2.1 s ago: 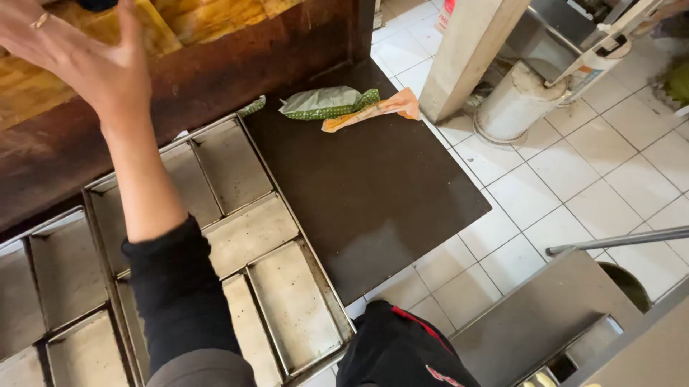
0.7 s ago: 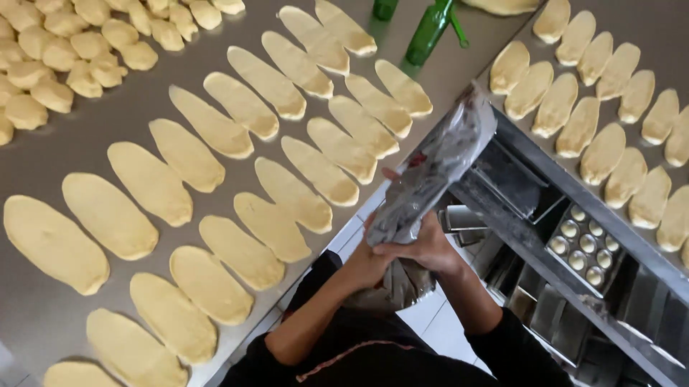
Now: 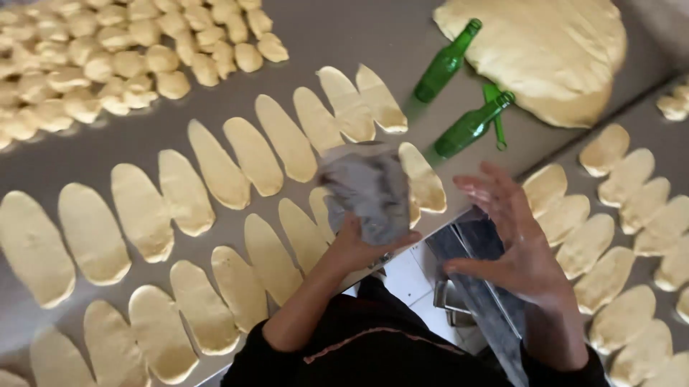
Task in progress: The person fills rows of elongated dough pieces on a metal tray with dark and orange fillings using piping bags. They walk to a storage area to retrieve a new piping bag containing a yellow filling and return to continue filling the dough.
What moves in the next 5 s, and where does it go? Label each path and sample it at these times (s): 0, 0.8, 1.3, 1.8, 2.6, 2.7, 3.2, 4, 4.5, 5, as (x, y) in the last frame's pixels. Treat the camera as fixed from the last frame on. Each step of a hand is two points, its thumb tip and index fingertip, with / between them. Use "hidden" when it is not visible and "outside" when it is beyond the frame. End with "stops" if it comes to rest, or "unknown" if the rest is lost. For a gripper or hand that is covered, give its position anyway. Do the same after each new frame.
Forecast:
silver piping bag of dark filling: (369, 199) (601, 207) (456, 189) (437, 188) (433, 184) (434, 184) (411, 192) (387, 214) (361, 232) (328, 243)
left hand: (419, 237)/(404, 204) (516, 251)/(523, 200) (438, 234)/(455, 240) (425, 217)/(446, 221) (418, 205)/(440, 210) (424, 213)/(441, 216) (405, 216)/(433, 227) (387, 252)/(405, 252) (367, 264)/(385, 264) (335, 274)/(356, 273)
right hand: (437, 272)/(464, 173) outside/(668, 104) (433, 112)/(436, 98) (398, 111)/(415, 110) (396, 116)/(419, 109) (391, 122)/(415, 111) (368, 130)/(389, 118) (324, 162)/(343, 143) (298, 179)/(317, 160) (261, 189)/(282, 170)

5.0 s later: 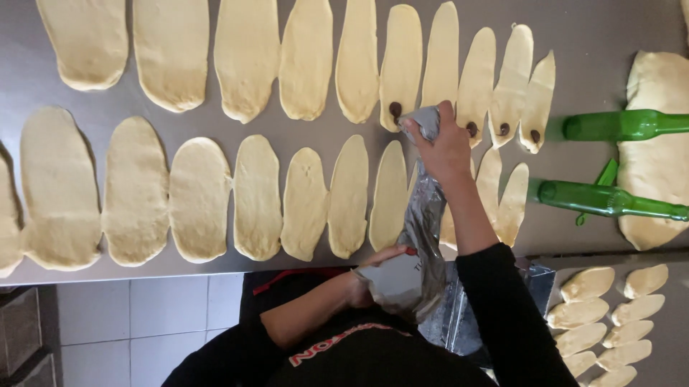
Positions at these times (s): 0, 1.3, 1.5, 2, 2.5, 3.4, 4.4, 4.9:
silver piping bag of dark filling: (423, 220) (332, 193) (327, 198) (277, 177) (220, 155) (503, 298) (462, 307) (445, 312)
left hand: (401, 248)/(414, 258) (333, 230)/(349, 235) (325, 231)/(341, 235) (286, 210)/(301, 223) (227, 192)/(266, 198) (450, 327)/(455, 339) (420, 319)/(423, 334) (403, 329)/(410, 343)
right hand: (403, 121)/(434, 115) (256, 93)/(291, 80) (257, 92)/(289, 82) (172, 73)/(202, 60) (80, 40)/(114, 25) (572, 263)/(588, 232) (523, 243)/(519, 254) (508, 243)/(501, 254)

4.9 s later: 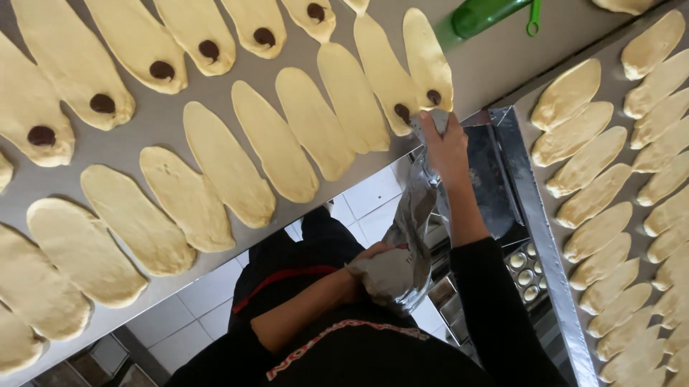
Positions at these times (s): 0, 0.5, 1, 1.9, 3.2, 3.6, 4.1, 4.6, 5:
silver piping bag of dark filling: (413, 215) (382, 237) (347, 251) (305, 298) (200, 368) (155, 384) outside outside outside
left hand: (394, 250)/(408, 259) (379, 258)/(392, 268) (349, 281)/(350, 286) (309, 313)/(322, 324) outside outside outside outside outside
right hand: (418, 111)/(431, 125) (383, 132)/(398, 145) (331, 145)/(350, 157) (252, 204)/(278, 198) (152, 274)/(198, 261) (101, 286)/(148, 271) (29, 321)/(81, 306) (0, 345)/(56, 323) outside

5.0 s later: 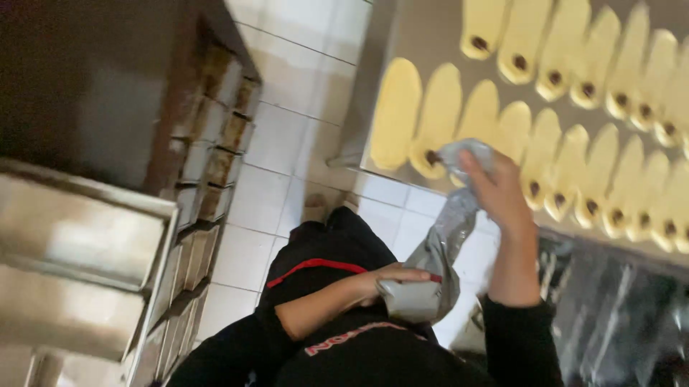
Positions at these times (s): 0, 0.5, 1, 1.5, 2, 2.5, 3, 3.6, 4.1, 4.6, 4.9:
silver piping bag of dark filling: (447, 236) (38, 18) outside outside hidden hidden hidden hidden hidden hidden hidden
left hand: (427, 270)/(428, 272) (114, 121)/(96, 91) outside outside outside outside outside outside outside outside outside
right hand: (463, 150)/(472, 152) (392, 55)/(383, 30) (267, 19)/(263, 5) (346, 8)/(341, 5) outside outside outside outside outside outside outside

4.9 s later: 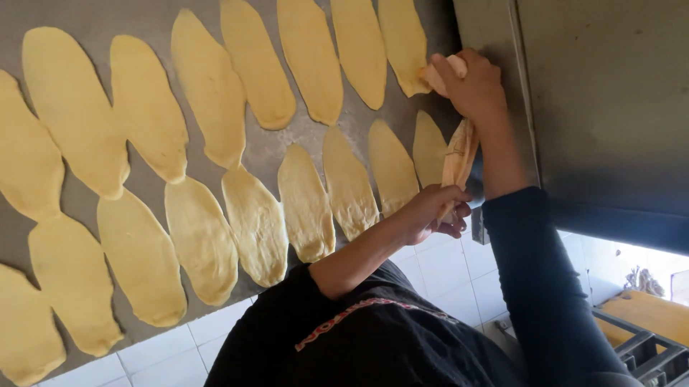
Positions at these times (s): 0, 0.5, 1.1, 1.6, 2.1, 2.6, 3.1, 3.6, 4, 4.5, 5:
orange piping bag: (461, 140) (455, 134) (424, 138) (408, 154) (377, 164) (341, 177) (299, 197) (239, 209) (179, 219) (110, 230) (27, 251)
left hand: (468, 196)/(465, 205) (464, 186)/(463, 193) (441, 195)/(447, 200) (428, 209)/(431, 215) (398, 219)/(403, 225) (366, 232)/(373, 235) (325, 253)/(335, 253) (277, 261)/(288, 256) (225, 268)/(238, 258) (162, 282)/(180, 268) (72, 309)/(81, 302)
right hand: (434, 59)/(451, 66) (426, 57)/(449, 67) (389, 63)/(412, 76) (359, 79)/(387, 87) (320, 94)/(352, 102) (275, 103)/(308, 109) (230, 134)/(266, 134) (158, 142)/(203, 146) (82, 149)/(134, 151) outside/(61, 165) outside

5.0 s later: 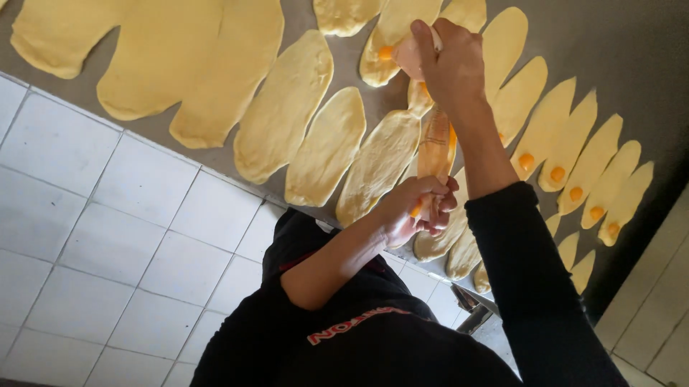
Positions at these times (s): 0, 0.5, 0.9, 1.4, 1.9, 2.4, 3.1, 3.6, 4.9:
orange piping bag: (435, 129) (404, 93) (453, 220) (433, 374) (143, 258) (260, 75) (229, 23) outside outside
left hand: (446, 197)/(449, 196) (421, 158)/(429, 158) (412, 279)/(406, 277) outside/(337, 386) (90, 323)/(106, 307) (183, 118)/(181, 130) (118, 33)/(125, 56) outside/(72, 23) outside
right hand: (419, 25)/(443, 59) outside (512, 162)/(497, 166) (465, 355)/(490, 337) (183, 192)/(180, 133) outside/(320, 21) outside/(300, 1) outside outside

